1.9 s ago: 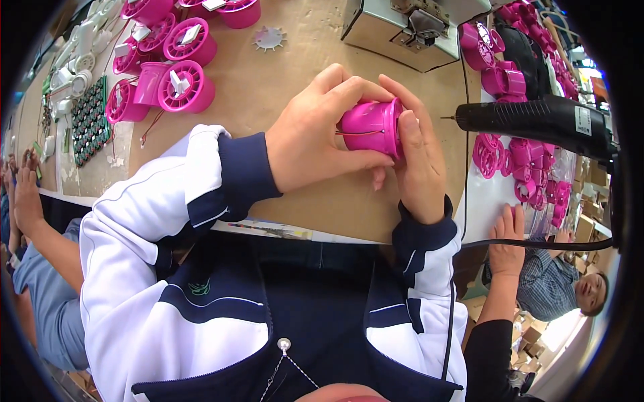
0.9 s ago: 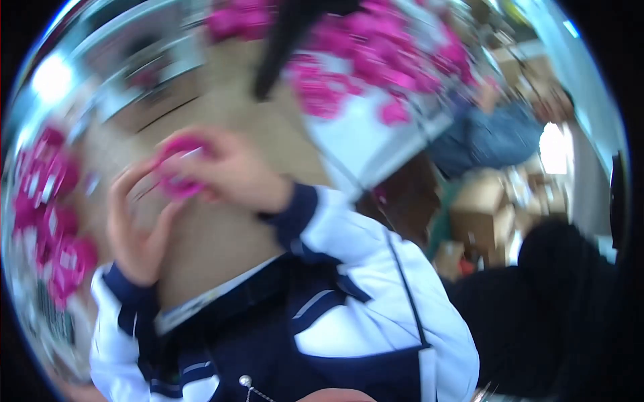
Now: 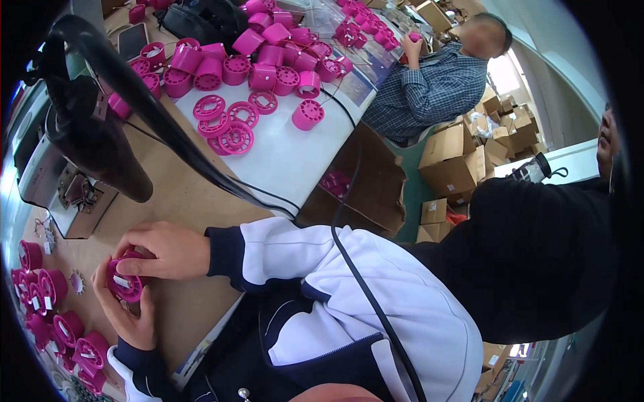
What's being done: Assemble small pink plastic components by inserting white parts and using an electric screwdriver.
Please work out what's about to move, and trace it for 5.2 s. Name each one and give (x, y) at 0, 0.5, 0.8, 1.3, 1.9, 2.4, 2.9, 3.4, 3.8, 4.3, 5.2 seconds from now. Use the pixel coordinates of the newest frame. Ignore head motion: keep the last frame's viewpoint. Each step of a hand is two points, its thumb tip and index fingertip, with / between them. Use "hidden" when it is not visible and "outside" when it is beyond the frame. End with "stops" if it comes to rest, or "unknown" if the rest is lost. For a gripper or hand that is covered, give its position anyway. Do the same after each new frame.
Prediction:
pink cylindrical housing: (128, 276) (122, 288) (80, 301) (28, 301) hidden hidden hidden hidden hidden hidden hidden
left hand: (142, 291)/(106, 258) (134, 295)/(104, 264) (88, 306)/(55, 287) unknown
right hand: (125, 277)/(124, 258) (127, 280)/(127, 266) (134, 280)/(130, 265) (164, 284)/(148, 277) (153, 287)/(145, 278) (164, 278)/(155, 271) (318, 305)/(312, 306) (394, 115)/(383, 115) (495, 175)/(483, 182) (417, 114)/(410, 120) (433, 109)/(411, 96)

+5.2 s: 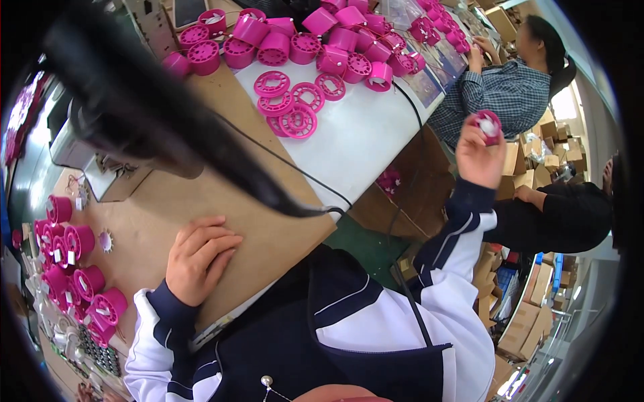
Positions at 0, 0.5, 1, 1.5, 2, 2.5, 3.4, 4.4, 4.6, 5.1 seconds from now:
pink cylindrical housing: (485, 128) (236, 262) (216, 235) (210, 218) stops
left hand: (230, 253)/(236, 239) (241, 273)/(219, 221) (229, 253)/(206, 219) (225, 235)/(190, 204) (193, 249)/(186, 235) (177, 248)/(174, 239) (188, 247)/(184, 238) (187, 240)/(187, 233) stops
right hand: (498, 129)/(478, 110) (270, 276)/(210, 259) (482, 201)/(472, 214) (289, 287)/(278, 273) (216, 240)/(188, 223) (218, 243)/(198, 230) (219, 243)/(202, 230) (204, 220)/(199, 218) (203, 216)/(196, 215) (207, 221)/(193, 217)

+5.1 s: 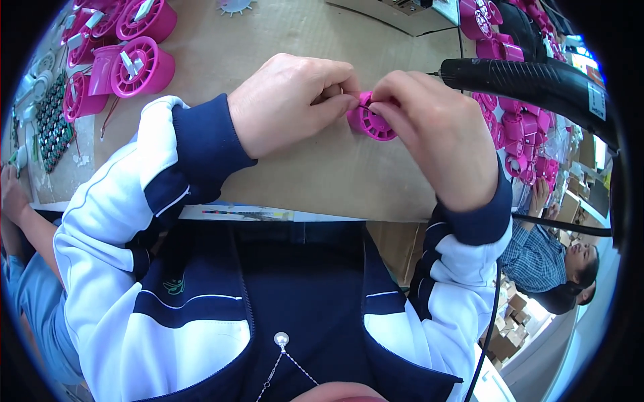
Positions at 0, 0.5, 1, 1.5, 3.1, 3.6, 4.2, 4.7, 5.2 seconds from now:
pink cylindrical housing: (374, 116) (379, 115) (390, 116) (376, 116) (369, 115) stops
white toothed disc with battery and wire: hidden hidden outside outside (440, 2) (426, 63) (424, 68) (428, 71) (419, 62)
left hand: (337, 102)/(345, 100) (340, 101)/(345, 96) (363, 98)/(362, 96) (330, 101)/(330, 96) outside/(455, 4) (418, 53)/(423, 56) (402, 62)/(415, 63) (399, 42)/(408, 39) (397, 31)/(404, 25)
right hand: (386, 114)/(382, 96) (366, 136)/(369, 109) (373, 131)/(384, 107) (375, 130)/(368, 105) (426, 78)/(458, 22) (423, 67)/(433, 47) (445, 72)/(437, 58) (454, 69)/(428, 52) (425, 82)/(428, 54)

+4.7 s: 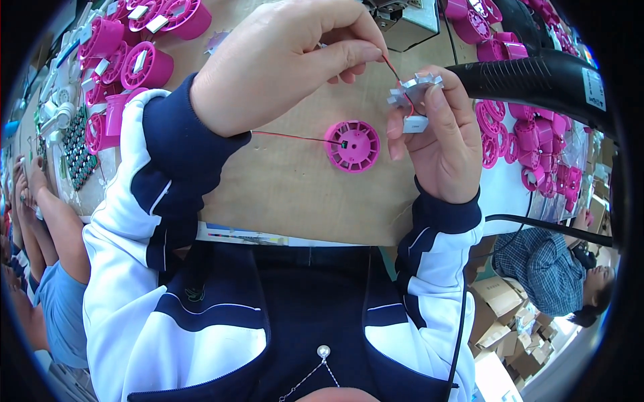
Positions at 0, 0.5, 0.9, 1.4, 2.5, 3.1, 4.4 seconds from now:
white toothed disc with battery and wire: (415, 91) (404, 83) (401, 92) (385, 74) (390, 86) (400, 100) (363, 147)
left hand: (373, 66)/(384, 62) (367, 57)/(375, 47) (385, 60)/(394, 50) (354, 74)/(358, 60) (367, 84)/(365, 77) (364, 111)/(368, 100) (320, 138)/(324, 130)
right hand: (435, 87)/(407, 72) (405, 106)/(408, 74) (393, 117)/(412, 64) (371, 123)/(401, 52) (384, 108)/(401, 72) (370, 134)/(398, 81) (348, 168)/(373, 126)

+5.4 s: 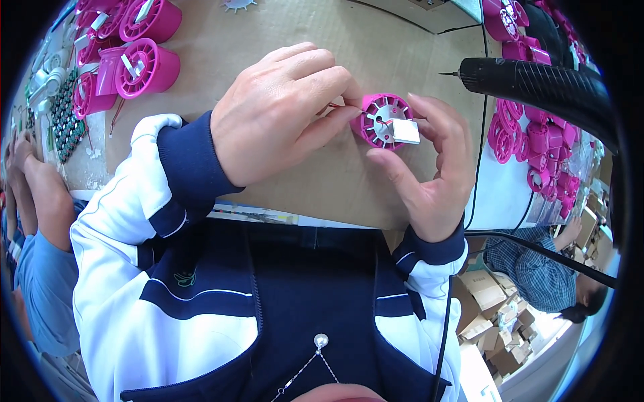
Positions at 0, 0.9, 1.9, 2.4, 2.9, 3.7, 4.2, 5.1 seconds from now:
pink slotted ring cover: (502, 144) (502, 144) (502, 144) (502, 144) (502, 144) (502, 144) (502, 144) (524, 150)
left hand: (342, 107)/(354, 98) (338, 100)/(338, 99) (368, 142)/(382, 111) (372, 138)/(388, 114) (372, 139)/(389, 104) (373, 138)/(398, 76) (368, 142)/(405, 82) (377, 139)/(396, 106)
right hand: (372, 145)/(403, 100) (371, 141)/(393, 104) (379, 147)/(394, 106) (386, 150)/(416, 112) (396, 148)/(408, 118) (399, 151)/(406, 124) (537, 261)/(556, 252) (531, 155)/(533, 152)

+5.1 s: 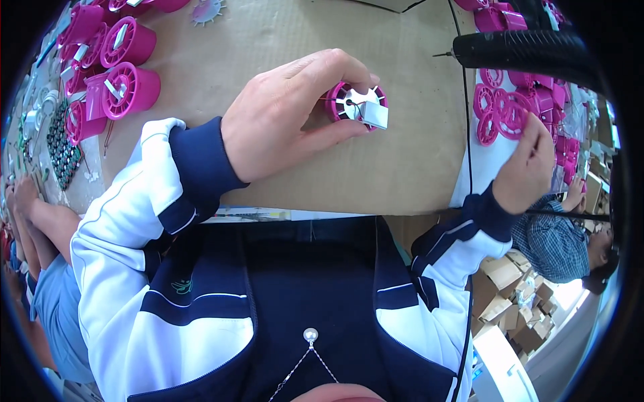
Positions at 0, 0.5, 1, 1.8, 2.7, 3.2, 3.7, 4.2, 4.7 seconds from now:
pink cylindrical housing: (355, 105) (357, 105) (356, 104) (357, 109) (375, 117) (369, 111) (361, 110) (347, 113) (342, 116)
white toothed disc with battery and wire: (360, 106) (360, 104) (360, 103) (361, 107) (388, 114) (373, 108) (365, 109) (359, 114) (350, 115)
pink slotted ring cover: (513, 116) (409, 136) (409, 136) (409, 136) (409, 136) (412, 128) (423, 123) (364, 112) (361, 115)
left hand: (358, 125)/(369, 89) (347, 126)/(356, 95) (345, 125)/(353, 93) (345, 124)/(375, 89) (362, 111)/(371, 100) (345, 109)/(359, 102) (337, 111)/(356, 106) (328, 112)/(349, 96) (325, 114)/(343, 101)
right hand: (522, 120)/(523, 118) (435, 134)/(443, 115) (408, 155)/(432, 117) (394, 135)/(396, 107) (394, 142)/(404, 108) (397, 153)/(418, 97) (401, 151)/(427, 88) (338, 143)/(373, 69) (342, 133)/(366, 78)

